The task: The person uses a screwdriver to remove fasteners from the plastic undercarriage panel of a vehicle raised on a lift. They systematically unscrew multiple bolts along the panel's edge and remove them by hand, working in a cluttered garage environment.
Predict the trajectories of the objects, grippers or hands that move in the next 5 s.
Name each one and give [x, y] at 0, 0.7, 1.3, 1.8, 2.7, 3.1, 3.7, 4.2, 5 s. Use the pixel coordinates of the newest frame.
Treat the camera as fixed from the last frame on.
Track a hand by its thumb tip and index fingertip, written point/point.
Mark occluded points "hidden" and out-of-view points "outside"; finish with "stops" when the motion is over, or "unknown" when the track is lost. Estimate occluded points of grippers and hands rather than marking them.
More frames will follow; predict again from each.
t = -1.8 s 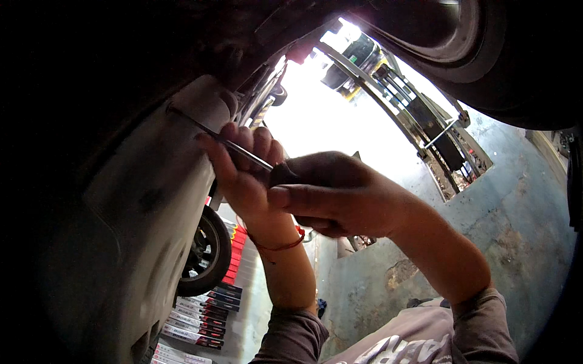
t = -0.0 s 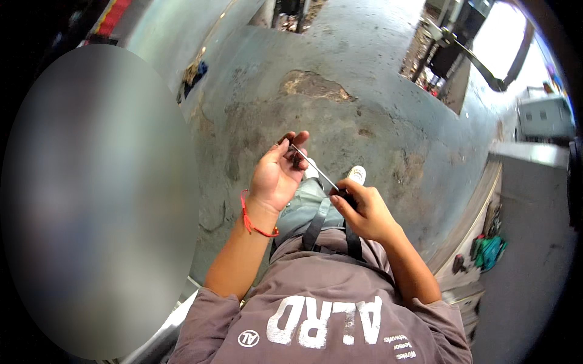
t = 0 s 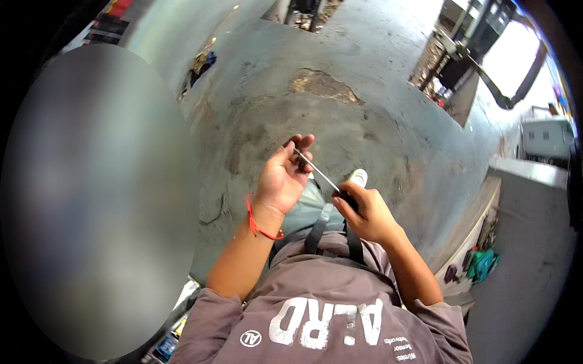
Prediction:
black-handled screwdriver: [330, 183] [217, 186] [164, 109] [125, 49] [57, 75] [45, 100] [39, 101] [36, 109] [32, 132]
small metal screw: [295, 149] [193, 169] [147, 98] [106, 36] hidden hidden hidden hidden hidden
left hand: [291, 144]/[299, 140] [185, 162]/[188, 158] [142, 94]/[146, 93] [102, 37]/[108, 35] unknown
right hand: [338, 202]/[342, 196] [217, 195]/[224, 195] [168, 117]/[171, 114] [131, 59]/[137, 52] [61, 87]/[62, 83] [52, 108]/[49, 112] [47, 106]/[44, 110] [47, 111]/[44, 119] [41, 128]/[40, 135]

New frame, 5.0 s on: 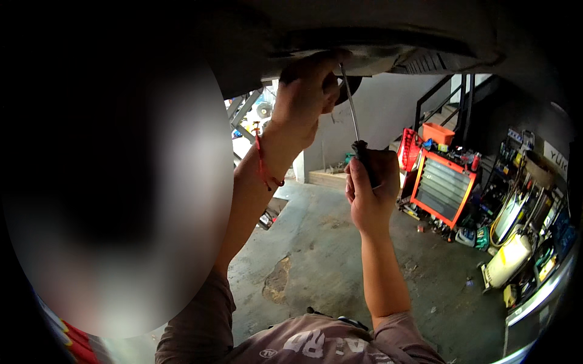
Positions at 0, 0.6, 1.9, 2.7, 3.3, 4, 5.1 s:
black-handled screwdriver: [356, 132] [362, 127] [356, 130] [358, 126] [353, 125] [344, 129] [297, 143]
left hand: [332, 58]/[351, 58] [337, 54]/[354, 61] [349, 53]/[359, 60] [341, 51]/[356, 68] [349, 57]/[358, 54] [334, 59]/[330, 66] [303, 55]/[296, 73]
right hand: [354, 162]/[365, 156] [360, 159]/[371, 159] [373, 154]/[343, 144] [357, 154]/[348, 145] [364, 156]/[347, 144] [351, 168]/[346, 164] [326, 182]/[317, 182]

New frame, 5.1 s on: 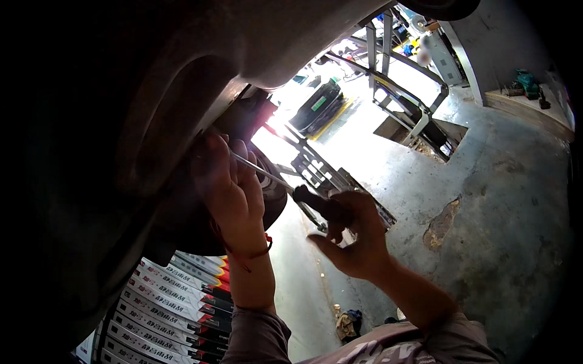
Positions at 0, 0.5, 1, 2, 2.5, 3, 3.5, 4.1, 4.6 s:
black-handled screwdriver: [287, 187] [282, 194] [280, 192] [266, 198] [251, 196] [397, 238] [439, 295] [436, 291] [410, 272]
small metal screw: hidden hidden hidden hidden hidden hidden [413, 268] [402, 270] [378, 246]
left hand: [211, 136]/[220, 159] [194, 137]/[210, 157] [191, 137]/[207, 159] [192, 152]/[221, 154] [380, 269]/[386, 273] [399, 272]/[406, 270] [407, 265]/[414, 263] [397, 265]/[404, 266] [373, 243]/[376, 244]
right hand: [320, 226]/[326, 216] [334, 229]/[320, 222] [321, 231]/[321, 206] [279, 219]/[272, 206] [271, 221]/[269, 213] [393, 246]/[393, 241] [437, 300]/[440, 297] [434, 297]/[438, 291] [417, 280]/[421, 275]

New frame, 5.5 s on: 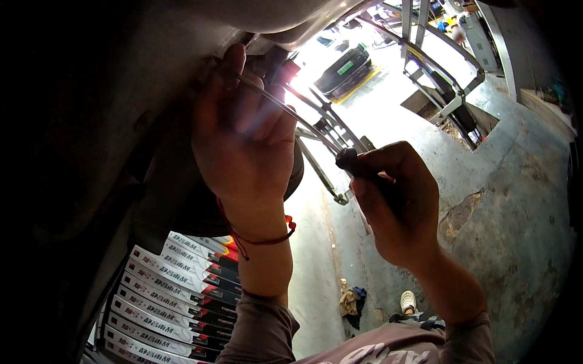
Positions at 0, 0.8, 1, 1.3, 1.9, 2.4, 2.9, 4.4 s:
black-handled screwdriver: [326, 143] [320, 135] [322, 132] [329, 124] [322, 133] [318, 131] [323, 132] [304, 177]
left hand: [215, 80]/[242, 48] [220, 83]/[247, 49] [224, 78]/[243, 52] [222, 75]/[241, 51] [245, 81]/[264, 59] [228, 78]/[249, 63] [229, 72]/[246, 75] [348, 260]/[351, 256]
right hand: [359, 182]/[363, 166] [349, 167]/[347, 165] [347, 171]/[354, 145] [374, 162]/[373, 148] [389, 142]/[350, 180] [396, 153]/[353, 154] [352, 178]/[355, 176] [329, 195]/[315, 184]

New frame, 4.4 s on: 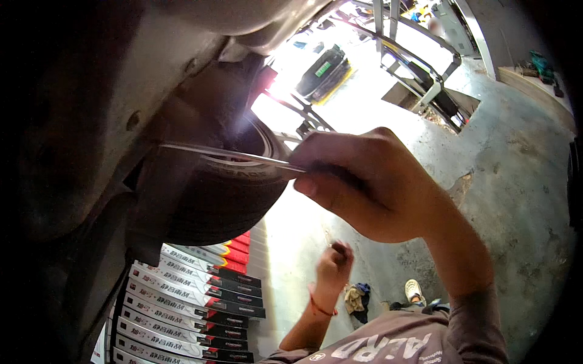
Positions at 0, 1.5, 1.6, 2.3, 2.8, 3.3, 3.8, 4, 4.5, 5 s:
black-handled screwdriver: [287, 167] [284, 126] [280, 125] [390, 249] [374, 196] [344, 154] [304, 96] [300, 94] [296, 89] [304, 88]
small metal screw: [190, 66] [194, 59] [192, 62] [171, 67] stops
small metal screw: hidden hidden hidden [364, 232] [348, 176] [307, 131] [228, 56] stops
left hand: [345, 254]/[347, 250] [382, 292]/[385, 289] [381, 292]/[385, 289] [353, 229]/[357, 227] [338, 174]/[342, 172] [284, 119]/[295, 108] [232, 68]/[236, 46] [225, 64]/[225, 45] [229, 65]/[234, 54] [228, 67]/[238, 56]
right hand: [313, 181]/[298, 172] [292, 142]/[285, 133] [292, 138]/[284, 144] [401, 259]/[399, 257] [384, 210]/[381, 202] [356, 170]/[352, 158] [329, 115]/[319, 96] [325, 110]/[314, 92] [317, 105]/[311, 91] [326, 128]/[334, 89]

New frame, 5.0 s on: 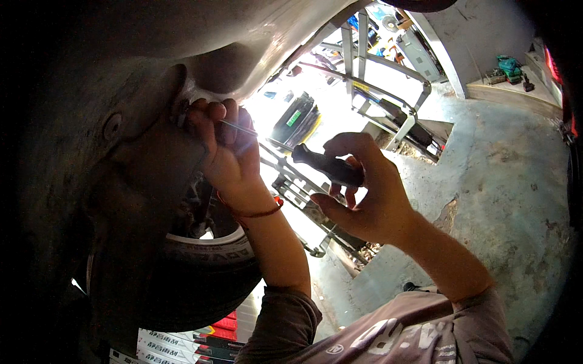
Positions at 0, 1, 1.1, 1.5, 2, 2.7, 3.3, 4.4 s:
black-handled screwdriver: [287, 149] [286, 152] [285, 151] [284, 150] [274, 155] [286, 177] [265, 168] [429, 248]
left hand: [188, 123]/[200, 108] [193, 122]/[200, 104] [194, 122]/[199, 103] [189, 124]/[196, 106] [179, 124]/[192, 104] [184, 117]/[193, 110] [168, 115]/[188, 115] [392, 225]/[395, 218]
right hand: [319, 198]/[326, 148] [347, 153]/[323, 197] [343, 156]/[319, 181] [334, 171]/[317, 179] [330, 170]/[316, 185] [297, 224]/[289, 191] [278, 173]/[277, 200] [436, 256]/[437, 256]

